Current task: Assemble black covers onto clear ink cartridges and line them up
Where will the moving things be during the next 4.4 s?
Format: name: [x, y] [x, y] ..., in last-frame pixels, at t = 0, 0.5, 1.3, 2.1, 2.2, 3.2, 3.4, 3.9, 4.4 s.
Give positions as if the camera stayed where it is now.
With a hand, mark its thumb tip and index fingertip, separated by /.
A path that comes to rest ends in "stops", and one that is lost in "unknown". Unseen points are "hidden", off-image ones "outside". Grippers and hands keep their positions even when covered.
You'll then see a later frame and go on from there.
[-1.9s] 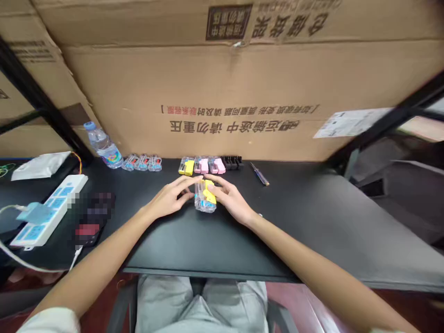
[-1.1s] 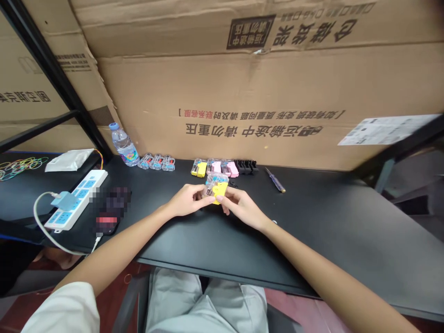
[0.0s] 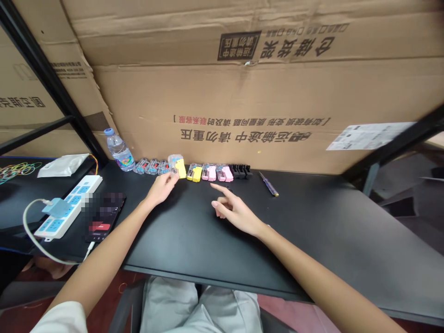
clear cartridge with red and blue parts: [163, 167] [163, 167] [163, 167] [167, 168] [173, 182] [190, 197] [194, 197] stops
black plastic cover: [246, 171] [246, 171] [246, 171] [246, 171] [247, 171] [254, 174] [223, 183] [206, 200] [205, 203]
left hand: [179, 174]/[173, 186] [177, 178]/[170, 187] [186, 191]/[190, 186] [174, 184]/[174, 179] [176, 183]/[175, 182] [194, 191]/[197, 193] [208, 204]/[205, 180] [207, 212]/[209, 190] [206, 215]/[207, 194]
right hand: [213, 202]/[209, 185] [211, 207]/[205, 190] [210, 208]/[204, 206] [239, 182]/[236, 171] [241, 183]/[241, 168] [255, 178]/[258, 179] [225, 186]/[231, 190] [225, 188]/[229, 195] [230, 202]/[233, 207]

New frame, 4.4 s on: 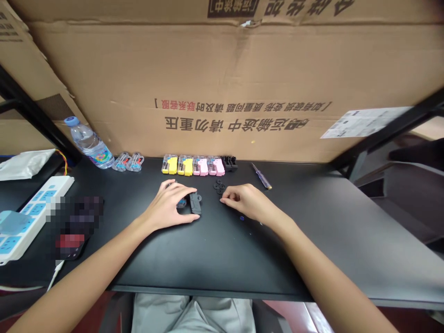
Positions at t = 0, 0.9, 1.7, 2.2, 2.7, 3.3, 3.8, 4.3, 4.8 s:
small black ring: hidden [208, 205] [201, 201] [200, 196] [200, 197] hidden hidden hidden hidden
small black ring: hidden hidden hidden hidden [224, 194] [202, 198] [203, 205] stops
left hand: [196, 216]/[197, 192] [197, 217]/[200, 191] [197, 219]/[205, 187] [194, 214]/[197, 191] [193, 217]/[198, 192] [193, 217]/[201, 196] [195, 218]/[202, 201] stops
right hand: [222, 199]/[225, 204] [206, 206]/[209, 205] [200, 201]/[203, 189] [232, 184]/[232, 183] [223, 196]/[228, 196] [202, 202]/[201, 195] [200, 204]/[204, 188] [200, 205]/[202, 193] [200, 203]/[202, 192]

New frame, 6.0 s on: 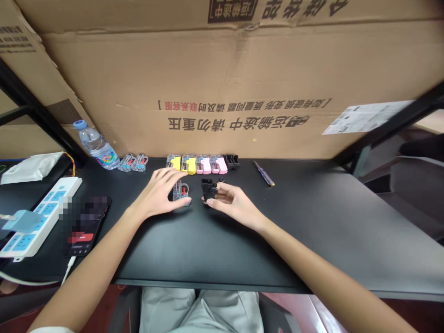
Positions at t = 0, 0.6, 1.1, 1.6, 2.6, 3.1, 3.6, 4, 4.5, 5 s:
clear cartridge with red and blue parts: [181, 191] [190, 199] [188, 193] [194, 195] [201, 194] [203, 185] [196, 181] [194, 184] [200, 180] [217, 161]
black plastic cover: [209, 191] [217, 187] [214, 195] [209, 195] [213, 189] [207, 194] [203, 188] [202, 189] [206, 186] [224, 164]
left hand: [190, 199]/[189, 175] [195, 211]/[194, 189] [194, 199]/[194, 181] [201, 208]/[198, 193] [197, 193]/[197, 183] [200, 198]/[197, 195] [199, 196]/[191, 200] [201, 199]/[194, 203] [202, 195]/[193, 203] [196, 197]/[199, 189]
right hand: [205, 202]/[209, 198] [214, 189]/[215, 184] [211, 202]/[220, 194] [205, 202]/[216, 195] [209, 191]/[212, 184] [213, 186]/[204, 189] [209, 196]/[209, 197] [208, 197]/[210, 201] [201, 199]/[217, 210] [226, 161]/[227, 176]

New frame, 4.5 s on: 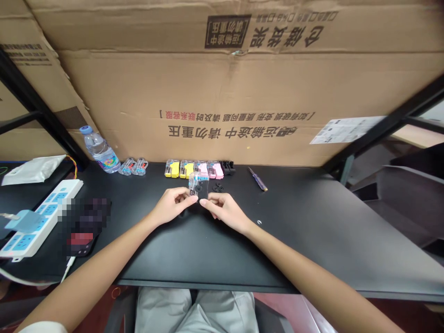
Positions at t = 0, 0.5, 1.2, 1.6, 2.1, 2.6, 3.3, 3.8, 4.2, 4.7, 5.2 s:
clear cartridge with red and blue parts: [197, 183] [214, 167] [208, 166] stops
black plastic cover: [203, 190] [220, 169] [213, 168] stops
clear cartridge with red and blue parts: [140, 167] [140, 167] [140, 167] [146, 168] [157, 185] [170, 206] [166, 196] [163, 190] stops
black plastic cover: [230, 167] [230, 167] [230, 167] [230, 167] [227, 165] [230, 168] [240, 177] [195, 194] [192, 199] stops
left hand: [199, 198]/[191, 205] [193, 199]/[197, 192] [166, 179]/[168, 173] [158, 181]/[150, 169] [165, 182]/[160, 186] [176, 191]/[170, 200] [187, 194]/[184, 190] [202, 209]/[199, 183] [201, 215]/[198, 190] [201, 215]/[197, 190] [196, 214]/[197, 190]
right hand: [198, 201]/[213, 212] [222, 167]/[222, 180] [218, 172]/[225, 183] [235, 173]/[235, 177] [226, 180]/[226, 167] [232, 176]/[234, 161] [237, 178]/[239, 164] [199, 200]/[203, 187] [209, 190]/[208, 186] [216, 193]/[212, 192] [214, 197]/[212, 198]

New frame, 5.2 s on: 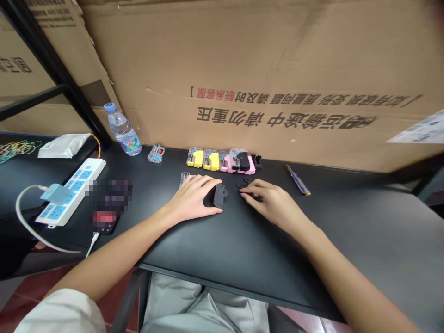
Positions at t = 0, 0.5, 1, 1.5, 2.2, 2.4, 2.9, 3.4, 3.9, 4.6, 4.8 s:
black plastic cover: [219, 196] [219, 195] [220, 196] [221, 198] [217, 191] [220, 192] [220, 195] [222, 198] [224, 200] [225, 193] [237, 187]
small black ring: [240, 191] [230, 195] [226, 192] [227, 194] [225, 187] [227, 188] hidden hidden hidden hidden hidden
small black ring: hidden hidden hidden hidden hidden [236, 186] [229, 198] [231, 194] [230, 198] [226, 191] [240, 184]
left hand: [220, 210]/[224, 184] [219, 208]/[224, 183] [219, 207]/[226, 184] [220, 208]/[228, 186] [216, 202]/[221, 179] [218, 203]/[224, 179] [217, 205]/[227, 183] [216, 207]/[228, 188] [216, 207]/[234, 192] [225, 207]/[224, 184] [212, 194]/[209, 166]
right hand: [243, 194]/[239, 194] [237, 198]/[227, 198] [228, 193]/[224, 192] [228, 193]/[230, 189] [248, 185]/[240, 181] [239, 189]/[234, 187] [231, 200]/[233, 199] [232, 196]/[228, 192] [230, 197]/[228, 176] [223, 204]/[222, 178] [233, 194]/[235, 175]

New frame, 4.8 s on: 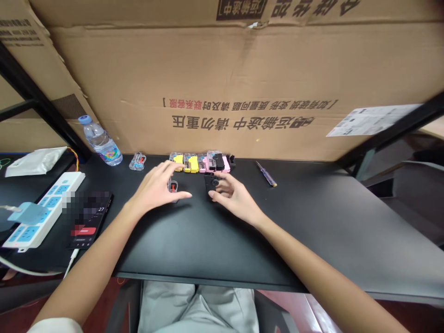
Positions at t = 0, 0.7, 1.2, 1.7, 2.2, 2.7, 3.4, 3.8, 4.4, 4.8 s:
clear cartridge with red and blue parts: [173, 187] [191, 191] [189, 190] [190, 190] [189, 191] [191, 191] [189, 191] [189, 191] [191, 191] [193, 192]
black plastic cover: [212, 186] [212, 186] [215, 187] [215, 191] [211, 193] [210, 193] [210, 194] [209, 193] [209, 192] [209, 196]
left hand: [190, 195]/[186, 169] [193, 199]/[193, 179] [193, 199]/[193, 176] [195, 198]/[193, 185] [197, 200]/[195, 182] [199, 201]/[198, 184] [196, 199]/[197, 183] [197, 200]/[197, 183] [196, 199]/[196, 185] [198, 200]/[199, 188]
right hand: [209, 193]/[210, 175] [212, 185]/[211, 179] [215, 188]/[217, 183] [213, 193]/[216, 189] [209, 198]/[218, 193] stops

